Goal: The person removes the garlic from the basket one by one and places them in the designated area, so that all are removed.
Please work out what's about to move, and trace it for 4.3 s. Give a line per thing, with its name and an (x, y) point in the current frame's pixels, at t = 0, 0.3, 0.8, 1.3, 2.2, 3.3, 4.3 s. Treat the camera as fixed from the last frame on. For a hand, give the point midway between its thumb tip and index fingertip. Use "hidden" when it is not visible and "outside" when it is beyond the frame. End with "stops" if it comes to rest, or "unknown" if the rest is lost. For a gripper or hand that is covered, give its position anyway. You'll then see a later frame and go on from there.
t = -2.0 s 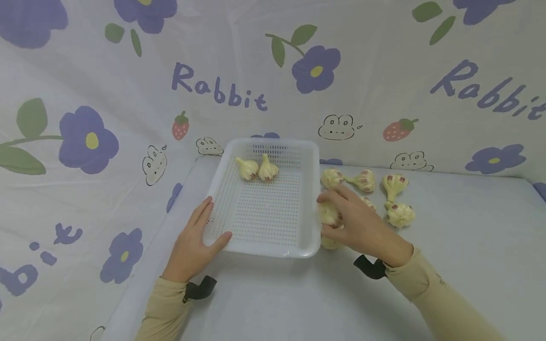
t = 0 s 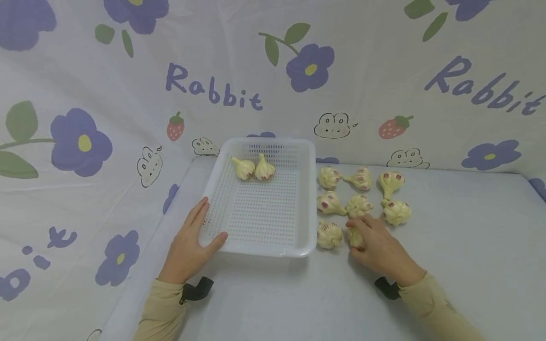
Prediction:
right hand: (348, 231) (348, 228) (348, 226) (340, 211) (306, 193) (274, 175) (265, 173)

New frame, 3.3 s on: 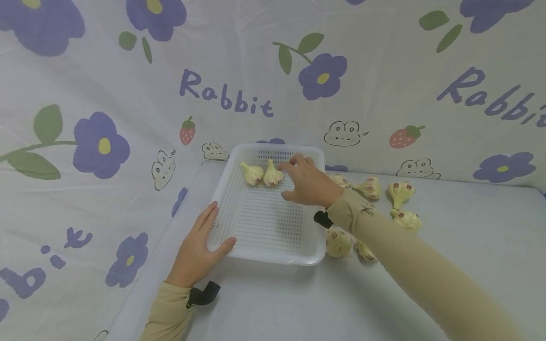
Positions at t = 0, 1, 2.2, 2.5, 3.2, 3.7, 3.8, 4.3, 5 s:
right hand: (284, 181) (274, 178) (273, 181) (275, 185) (276, 190) (272, 187) (271, 187) (271, 186) (279, 190)

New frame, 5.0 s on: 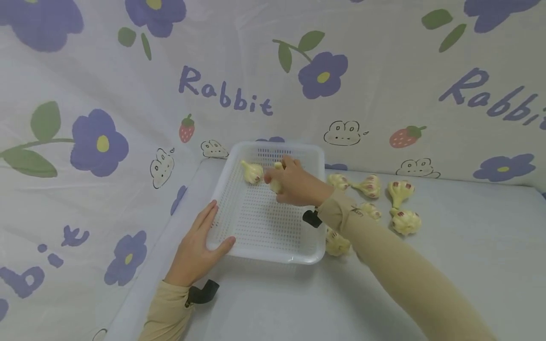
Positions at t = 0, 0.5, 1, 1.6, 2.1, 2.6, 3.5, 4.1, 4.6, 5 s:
garlic bulb: (277, 181) (288, 184) (312, 193) (336, 209) (369, 223) (400, 242) (407, 248) stops
right hand: (278, 189) (287, 192) (308, 198) (330, 212) (359, 226) (384, 239) (392, 244) (390, 240) (393, 233) (384, 225)

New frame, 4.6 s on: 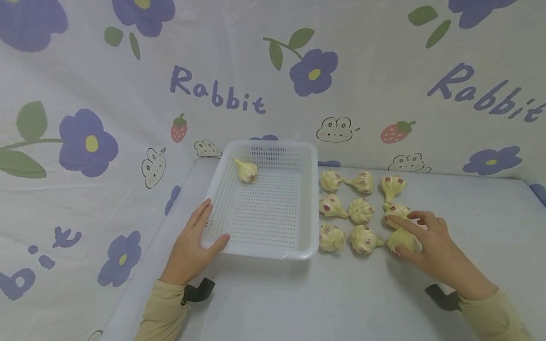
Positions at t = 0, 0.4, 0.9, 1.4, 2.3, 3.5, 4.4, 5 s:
right hand: (386, 227) (377, 219) (352, 207) (324, 197) (277, 178) (256, 170) (252, 169) (248, 174)

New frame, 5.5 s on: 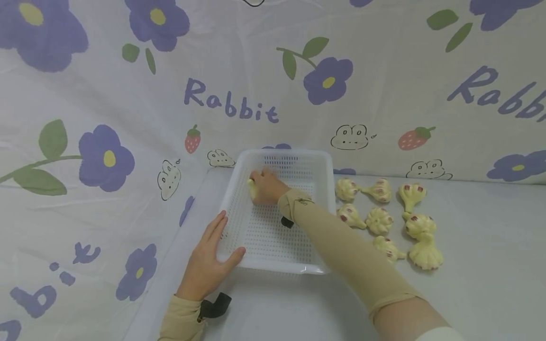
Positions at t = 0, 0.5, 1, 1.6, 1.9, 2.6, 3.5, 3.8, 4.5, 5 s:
garlic bulb: (254, 190) (255, 192) (254, 188) (254, 183) (257, 182) (273, 194) (312, 225) (331, 239) (360, 278) (354, 289)
right hand: (260, 188) (261, 190) (259, 188) (259, 186) (263, 186) (276, 196) (310, 222) (327, 233) (350, 267) (346, 278)

